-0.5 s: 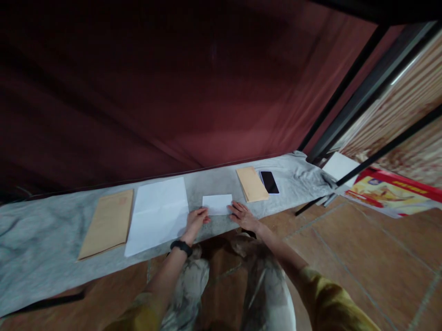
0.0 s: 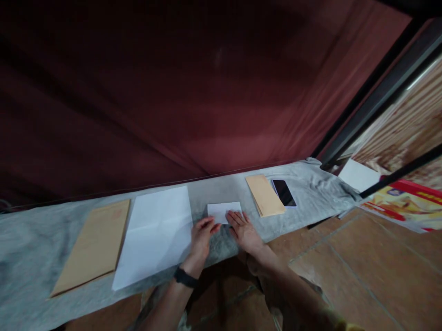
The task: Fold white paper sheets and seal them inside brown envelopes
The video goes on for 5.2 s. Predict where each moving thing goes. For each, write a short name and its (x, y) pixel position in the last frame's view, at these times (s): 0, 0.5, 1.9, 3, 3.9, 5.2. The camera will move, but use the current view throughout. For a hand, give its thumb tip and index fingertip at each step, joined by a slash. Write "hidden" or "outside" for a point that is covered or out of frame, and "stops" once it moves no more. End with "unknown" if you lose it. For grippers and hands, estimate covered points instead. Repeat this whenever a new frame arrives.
left hand: (215, 217)/(213, 218) (216, 214)/(214, 214) (220, 225)/(227, 215) (221, 223)/(221, 210) (221, 225)/(220, 212) (233, 244)/(213, 224)
right hand: (232, 229)/(225, 216) (231, 222)/(224, 211) (227, 211)/(225, 203) (233, 215)/(236, 202) (229, 225)/(227, 210) (238, 218)/(236, 206)

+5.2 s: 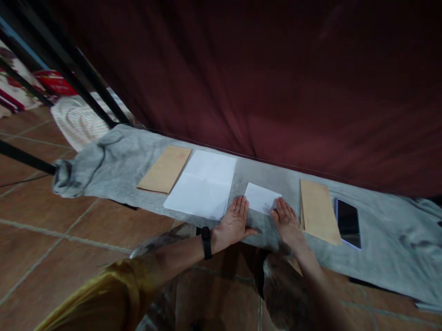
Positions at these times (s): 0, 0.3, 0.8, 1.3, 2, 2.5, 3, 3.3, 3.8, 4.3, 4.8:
small folded white paper: (262, 200) (262, 200) (262, 200) (262, 200) (262, 200) (262, 200) (262, 200) (262, 200) (263, 198) (265, 197) (267, 189)
left hand: (257, 233)/(247, 203) (253, 220)/(245, 204) (253, 214)/(254, 200) (259, 215)/(262, 201) (259, 214)/(264, 203) (259, 215)/(263, 204) (259, 215)/(264, 204) (258, 213)/(263, 204) (256, 205)/(257, 196) (253, 202)/(255, 188) (251, 187)/(253, 185)
right hand: (274, 213)/(277, 201) (273, 209)/(276, 199) (271, 208)/(276, 196) (265, 204)/(267, 193) (308, 217)/(313, 217) (308, 215)/(306, 218) (288, 206)/(287, 200) (268, 205)/(267, 195) (273, 202)/(283, 191) (276, 198)/(276, 195) (280, 192)/(278, 190)

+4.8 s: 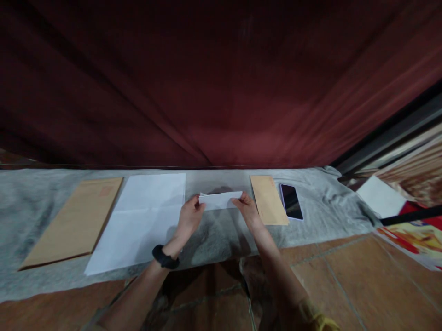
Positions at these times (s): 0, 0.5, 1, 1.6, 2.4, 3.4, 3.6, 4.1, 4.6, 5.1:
small folded white paper: (220, 200) (218, 201) (219, 211) (221, 206) (219, 211) (221, 211) stops
left hand: (205, 204)/(207, 200) (211, 205)/(211, 202) (211, 223)/(219, 213) (214, 213)/(215, 212) (212, 226)/(220, 213) (221, 216)/(223, 202) (221, 216)/(216, 200) (216, 217)/(206, 200) stops
right hand: (232, 200)/(232, 197) (232, 202)/(231, 200) (233, 217)/(226, 212) (235, 212)/(230, 209) (224, 208)/(219, 199) (227, 213)/(229, 199) (228, 212)/(234, 199) (231, 213)/(239, 199) (236, 210)/(238, 203) (234, 204)/(234, 207)

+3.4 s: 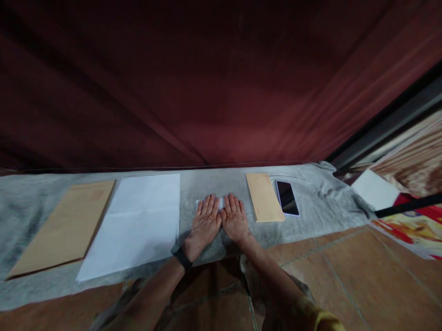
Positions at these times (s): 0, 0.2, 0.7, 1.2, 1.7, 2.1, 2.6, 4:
small folded white paper: (217, 210) (217, 210) (217, 210) (217, 210) (219, 209) (215, 198) (217, 208) (217, 213)
left hand: (217, 215)/(218, 201) (217, 215)/(212, 200) (212, 216)/(201, 200) (212, 216)/(201, 200) (211, 214)/(201, 198) (201, 201)/(202, 197) (204, 222)/(209, 222) (215, 229)/(217, 209)
right hand: (223, 212)/(225, 198) (224, 211)/(229, 198) (227, 212)/(235, 198) (232, 209)/(234, 201) (230, 202)/(230, 205) (234, 193)/(234, 194) (238, 216)/(225, 212) (215, 219)/(217, 203)

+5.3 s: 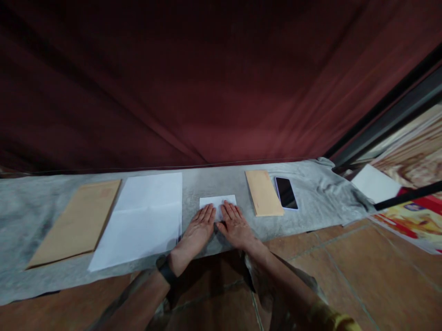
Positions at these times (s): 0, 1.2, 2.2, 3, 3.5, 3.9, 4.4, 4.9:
right hand: (218, 223)/(222, 206) (224, 224)/(224, 207) (217, 226)/(217, 208) (221, 224)/(220, 207) (220, 224)/(218, 208) (220, 224)/(219, 208) (221, 225)/(219, 209) (227, 222)/(232, 205)

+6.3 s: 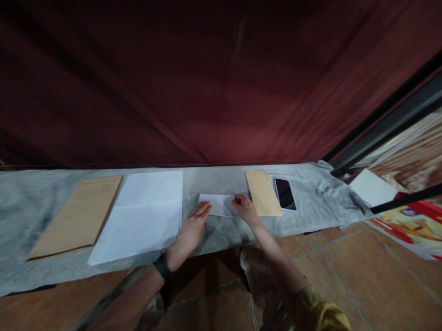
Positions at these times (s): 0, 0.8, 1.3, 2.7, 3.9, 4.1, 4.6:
small folded white paper: (218, 205) (212, 210) (211, 219) (219, 196) (221, 205) (220, 198) (219, 206)
right hand: (234, 202)/(233, 198) (226, 208)/(226, 206) (225, 211)/(225, 210) (226, 199)/(226, 199) (234, 201)/(234, 200) (233, 199)/(234, 199) (238, 201)/(235, 204)

